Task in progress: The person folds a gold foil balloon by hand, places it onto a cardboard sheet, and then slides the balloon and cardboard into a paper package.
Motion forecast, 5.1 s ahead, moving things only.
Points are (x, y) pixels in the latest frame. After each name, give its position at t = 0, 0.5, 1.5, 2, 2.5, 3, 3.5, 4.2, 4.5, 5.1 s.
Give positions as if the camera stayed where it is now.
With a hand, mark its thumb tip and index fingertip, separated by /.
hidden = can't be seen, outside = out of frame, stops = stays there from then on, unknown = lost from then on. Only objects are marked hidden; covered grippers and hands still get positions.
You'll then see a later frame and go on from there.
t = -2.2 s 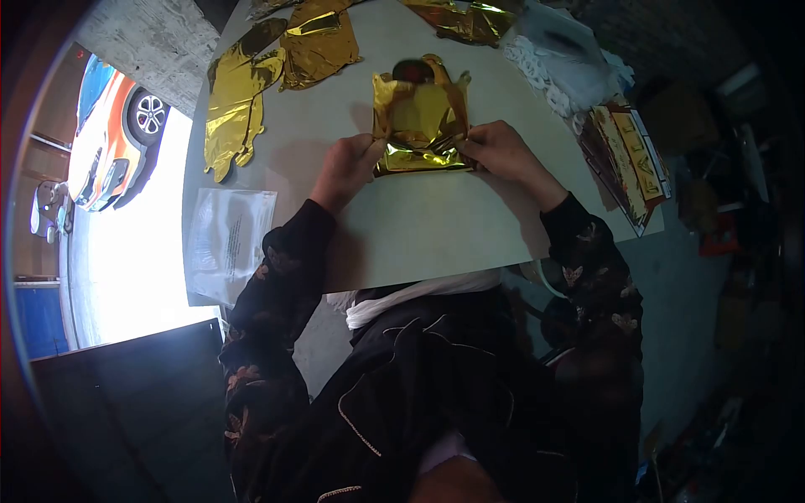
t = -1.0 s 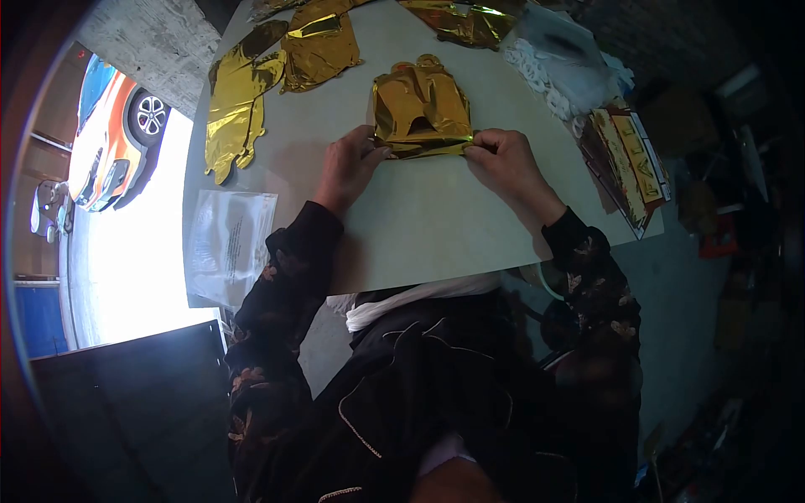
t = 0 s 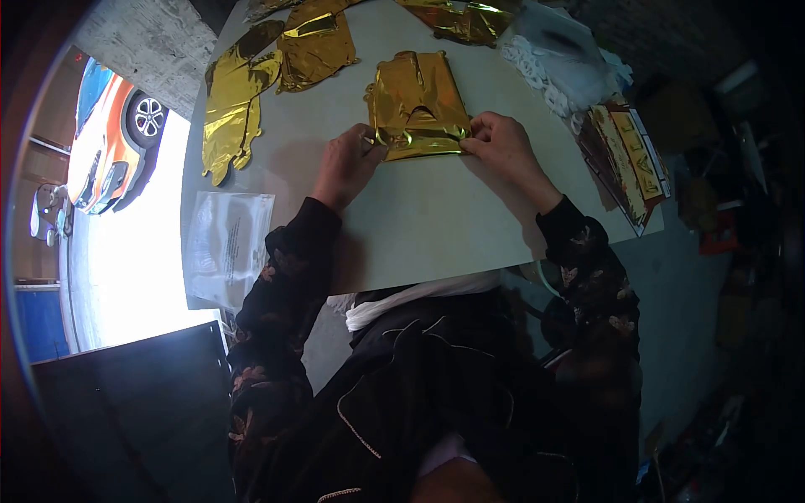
left hand: (384, 146)/(372, 143) (384, 155)/(365, 160) (430, 152)/(429, 114) (431, 157)/(440, 119) (441, 138)/(437, 116) (448, 151)/(443, 109) (447, 155)/(439, 110) (355, 115)/(349, 98) (378, 112)/(365, 118) (378, 109)/(373, 117)
right hand: (462, 144)/(471, 132) (465, 149)/(474, 149) (468, 143)/(474, 120) (462, 148)/(464, 121) (464, 159)/(461, 137) (474, 151)/(470, 127) (453, 150)/(454, 112) (450, 142)/(441, 110) stops

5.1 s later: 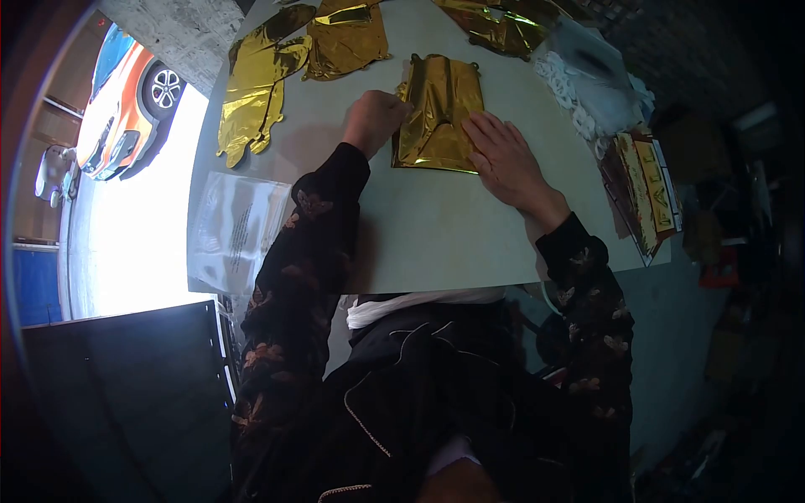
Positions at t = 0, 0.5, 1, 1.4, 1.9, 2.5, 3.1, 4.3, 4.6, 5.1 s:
gold foil balloon: (439, 113) (437, 114) (440, 115) (441, 116) (439, 116) (441, 114) (443, 115) (451, 142) (458, 197) (437, 224)
left hand: (406, 109)/(400, 117) (404, 118)/(391, 115) (402, 129)/(401, 96) (409, 138)/(418, 106) (400, 133)/(409, 102) (435, 156)/(444, 124) (418, 165)/(443, 133) (421, 135)/(424, 131) (402, 185)/(418, 173) (397, 249)/(416, 233)
right hand: (474, 153)/(469, 121) (473, 155)/(467, 122) (472, 156)/(467, 123) (470, 157)/(467, 121) (470, 159)/(469, 121) (477, 176)/(465, 144) (480, 170)/(472, 144) (485, 146)/(473, 139) (493, 185)/(491, 171) (486, 239)/(473, 231)

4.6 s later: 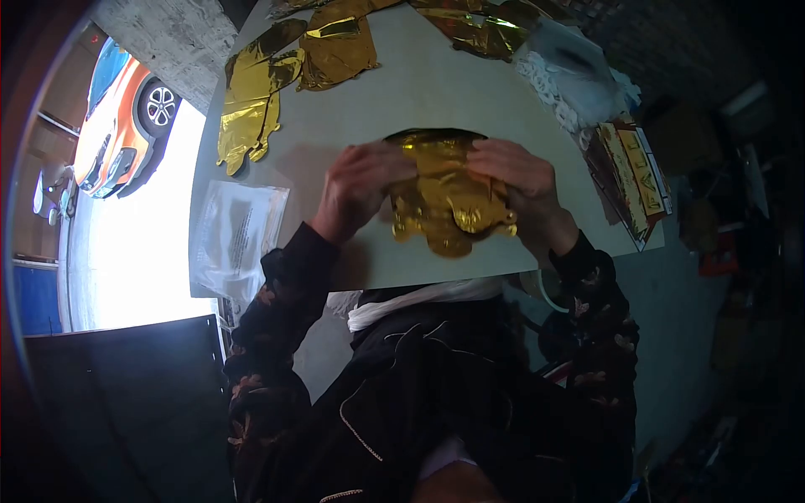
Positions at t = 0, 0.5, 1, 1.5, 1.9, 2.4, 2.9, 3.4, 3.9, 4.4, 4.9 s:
gold foil balloon: (447, 189) (430, 218) (426, 219) (424, 217) (423, 209) (417, 189) (417, 190) (415, 198) (405, 203) stops
left hand: (394, 181)/(408, 168) (393, 244)/(410, 227) (388, 249)/(402, 230) (391, 246)/(404, 232) (386, 240)/(397, 228) (389, 227)/(375, 206) (387, 212)/(377, 219) (384, 224)/(370, 225) (384, 227)/(369, 228) (378, 230)/(367, 232) (360, 246)/(358, 244)
right hand: (480, 177)/(476, 162) (478, 230)/(464, 223) (469, 232)/(461, 223) (467, 226)/(458, 217) (466, 224)/(459, 218) (458, 205)/(462, 202) (459, 201)/(468, 202) (458, 210)/(469, 205) (424, 222)/(415, 173) (409, 238)/(395, 196) (407, 240)/(392, 197)

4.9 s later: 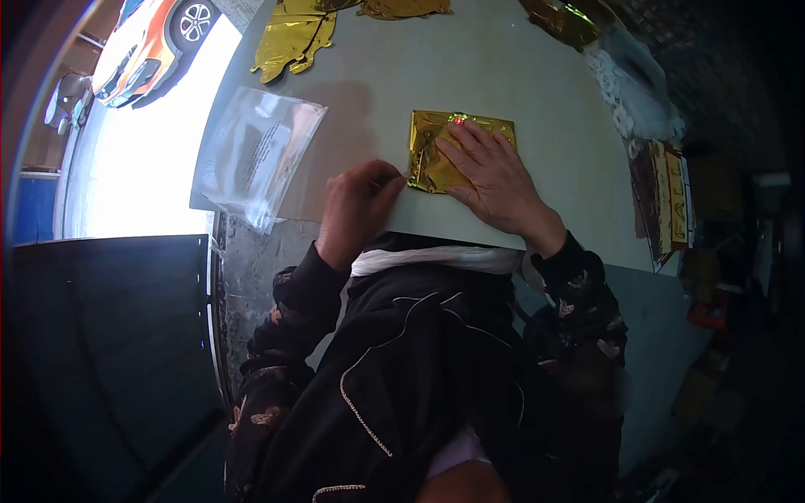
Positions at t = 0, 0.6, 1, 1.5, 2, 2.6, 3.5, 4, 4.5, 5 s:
left hand: (398, 182)/(394, 180) (408, 173)/(408, 168) (402, 151)/(407, 132) (435, 140)/(447, 108) (393, 153)/(394, 135) (409, 177)/(410, 168) (412, 173)/(410, 170) (419, 172)/(413, 169) (421, 174)/(417, 171) (423, 176)/(414, 165)
right hand: (447, 190)/(442, 141) (446, 190)/(441, 141) (446, 191)/(433, 153) (444, 198)/(437, 147) (440, 207)/(441, 142) (441, 205)/(439, 143) (441, 204)/(438, 144) (440, 205)/(433, 148) (441, 203)/(431, 151) (445, 194)/(434, 149)

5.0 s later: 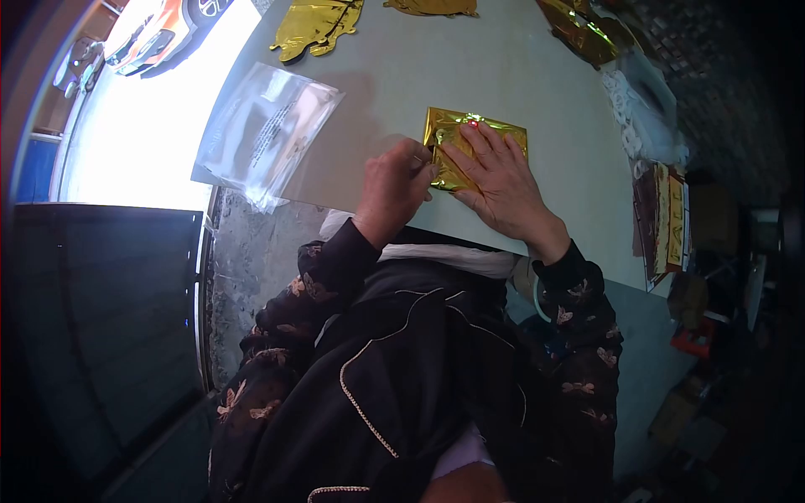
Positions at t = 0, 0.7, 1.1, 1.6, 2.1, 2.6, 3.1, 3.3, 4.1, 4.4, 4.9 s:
gold foil balloon: (470, 152) (474, 151) (475, 155) (488, 157) (477, 155) stops
left hand: (434, 171)/(427, 160) (468, 169)/(468, 117) (463, 165)/(464, 118) (462, 167)/(464, 119) (457, 145)/(457, 103) (465, 139)/(463, 103) (478, 143)/(475, 112) (473, 131)/(467, 112) (473, 123)/(469, 119) (476, 130)/(463, 133) (462, 135)/(460, 117)
right hand: (454, 192)/(448, 146) (458, 184)/(462, 134) (478, 181)/(495, 132) (514, 194)/(535, 144) (473, 198)/(487, 148) unknown

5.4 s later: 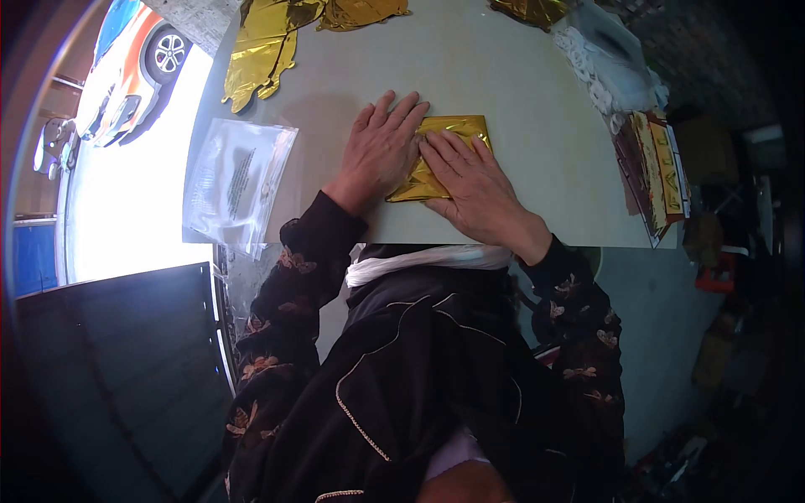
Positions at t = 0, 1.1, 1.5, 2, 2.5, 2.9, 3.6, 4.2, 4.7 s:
gold foil balloon: (433, 160) (430, 157) (430, 156) (441, 150) (431, 144) (433, 148) (435, 145) (414, 142) (417, 143)
printed cardboard sheet: (664, 169) (664, 169) (664, 169) (664, 169) (666, 169) (671, 185) (709, 197) (637, 178) (561, 191)
left hand: (414, 140)/(423, 106) (410, 143)/(396, 119) (421, 154)/(427, 145) (416, 152)/(423, 142) (404, 151)/(408, 139) (404, 151)/(407, 140) (405, 150)/(407, 139) (386, 150)/(385, 146) (388, 148)/(389, 141)
right hand: (427, 202)/(425, 145) (430, 194)/(433, 134) (431, 195)/(432, 133) (531, 178)/(554, 122) (651, 230)/(673, 199) (652, 228)/(665, 209) (739, 244)/(737, 242) (697, 202)/(697, 197) (608, 251)/(603, 255)

